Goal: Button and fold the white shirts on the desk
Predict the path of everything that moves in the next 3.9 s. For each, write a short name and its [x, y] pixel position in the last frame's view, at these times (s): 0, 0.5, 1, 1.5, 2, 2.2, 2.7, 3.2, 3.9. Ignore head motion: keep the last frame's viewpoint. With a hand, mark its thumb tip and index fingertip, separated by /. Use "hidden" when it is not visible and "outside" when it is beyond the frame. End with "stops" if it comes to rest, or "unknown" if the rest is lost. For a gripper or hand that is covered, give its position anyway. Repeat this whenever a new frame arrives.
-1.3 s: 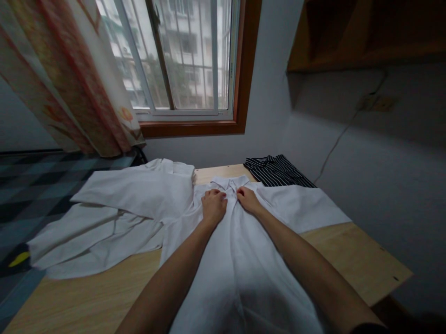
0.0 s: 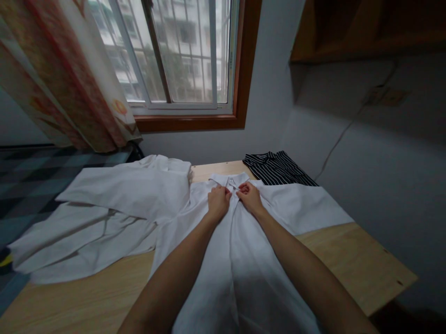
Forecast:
left hand: [230, 193]/[229, 195] [230, 191]/[229, 194] [230, 192]/[230, 195] [230, 193]/[230, 195] [230, 192]/[230, 195] [227, 193]/[228, 194] [228, 190]/[229, 194] [223, 192]/[223, 187] [221, 199]/[222, 194]
right hand: [237, 192]/[239, 188] [235, 193]/[237, 189] [235, 193]/[237, 189] [234, 193]/[236, 189] [233, 193]/[237, 192] [232, 193]/[236, 192] [234, 192]/[239, 190] [236, 195]/[235, 191] [245, 227]/[240, 212]

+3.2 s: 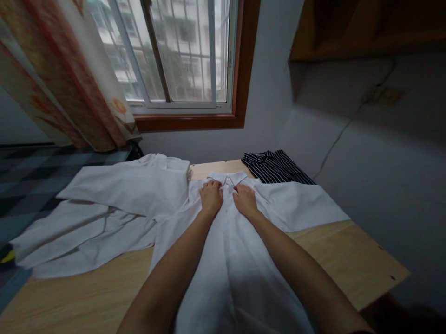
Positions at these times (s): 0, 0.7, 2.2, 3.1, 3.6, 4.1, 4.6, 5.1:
white collared button-up shirt: [229, 244] [231, 252] [236, 254] [236, 253] [237, 255] stops
left hand: [221, 189]/[222, 185] [220, 197]/[221, 192] [229, 218]/[227, 214] [228, 213]/[228, 214] [229, 212]/[230, 216] unknown
right hand: [235, 193]/[233, 189] [243, 224]/[238, 210] [242, 209]/[239, 211] [236, 214]/[236, 213] [235, 213]/[233, 214] [237, 211]/[232, 214] [232, 217]/[228, 216] [230, 220]/[226, 221]

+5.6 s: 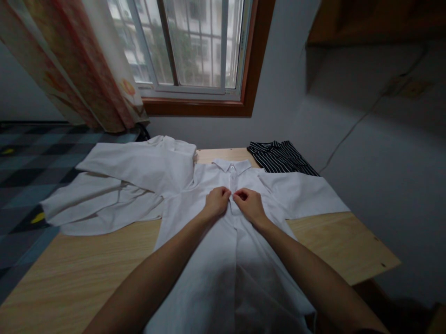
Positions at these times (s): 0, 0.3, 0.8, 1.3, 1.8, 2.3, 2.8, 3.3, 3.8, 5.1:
white collared button-up shirt: [236, 234] [235, 233] [235, 232] [235, 233] [234, 228] [230, 217] [231, 219] [234, 224] stops
left hand: [229, 192]/[231, 197] [229, 192]/[230, 197] [231, 192]/[231, 199] [232, 192]/[231, 196] [226, 196]/[229, 187] [224, 183]/[225, 175] [221, 183]/[222, 182] [218, 239]/[224, 216] [226, 237]/[230, 217] [228, 214]/[228, 210]
right hand: [235, 195]/[233, 197] [235, 194]/[235, 199] [235, 195]/[235, 198] [237, 191]/[239, 198] [241, 195]/[244, 183] [237, 180]/[237, 171] [247, 287]/[242, 250] [269, 271]/[270, 275] [250, 237]/[246, 233] [244, 207]/[241, 203]

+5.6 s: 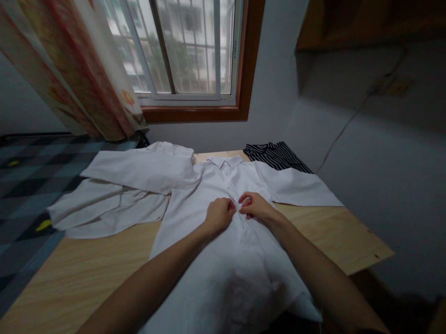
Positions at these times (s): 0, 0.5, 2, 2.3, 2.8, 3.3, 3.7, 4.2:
white collared button-up shirt: [235, 221] [233, 221] [231, 220] [231, 221] [231, 220] [232, 220] [231, 216] [229, 210]
left hand: [232, 209]/[233, 212] [231, 209]/[231, 210] [229, 205]/[230, 213] [230, 205]/[230, 213] [231, 202]/[230, 210] [227, 202]/[226, 199] [222, 204]/[219, 190] [219, 191]/[218, 183]
right hand: [241, 212]/[239, 203] [241, 208]/[238, 202] [235, 209]/[236, 205] [235, 208]/[235, 205] [234, 207]/[239, 202] [243, 195]/[244, 191] [235, 197]/[236, 185] [237, 189]/[236, 182]

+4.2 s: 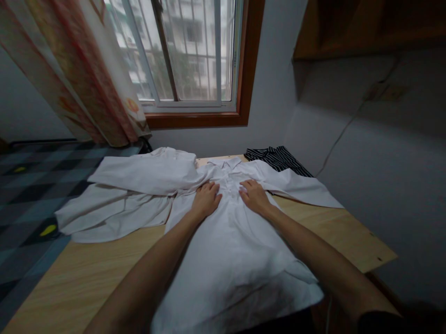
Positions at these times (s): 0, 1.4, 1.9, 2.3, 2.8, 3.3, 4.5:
white collared button-up shirt: [231, 213] [232, 217] [238, 218] stops
left hand: [221, 195]/[220, 187] [223, 215]/[221, 214] [243, 229]/[239, 218] [245, 224]/[243, 222] [241, 223]/[240, 225] stops
right hand: [239, 193]/[238, 186] [245, 223]/[244, 221] [257, 212]/[254, 209] [252, 214]/[254, 207] [256, 217]/[253, 211] [247, 221]/[244, 216] [244, 222]/[246, 216]

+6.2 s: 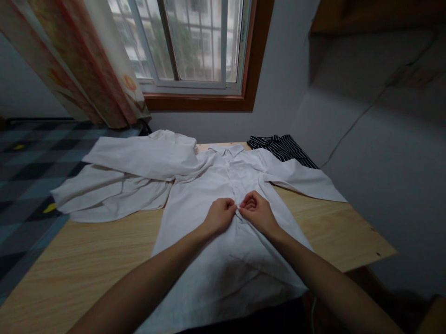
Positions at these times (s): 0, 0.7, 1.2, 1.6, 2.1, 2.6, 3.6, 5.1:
white collared button-up shirt: [235, 209] [235, 208] [235, 209] [236, 209] [235, 209] [234, 209] [235, 209] [224, 188]
left hand: [235, 207]/[232, 215] [238, 209]/[235, 213] [238, 207]/[238, 210] [240, 208]/[239, 209] [238, 207]/[234, 206] [236, 206]/[230, 207] [238, 212]/[239, 209] [137, 112]/[133, 117]
right hand: [239, 210]/[244, 203] [240, 208]/[248, 204] [242, 208]/[252, 203] [241, 208]/[252, 204] [243, 209]/[242, 208] [239, 206]/[240, 208] [244, 202]/[245, 201] [301, 124]/[300, 124]

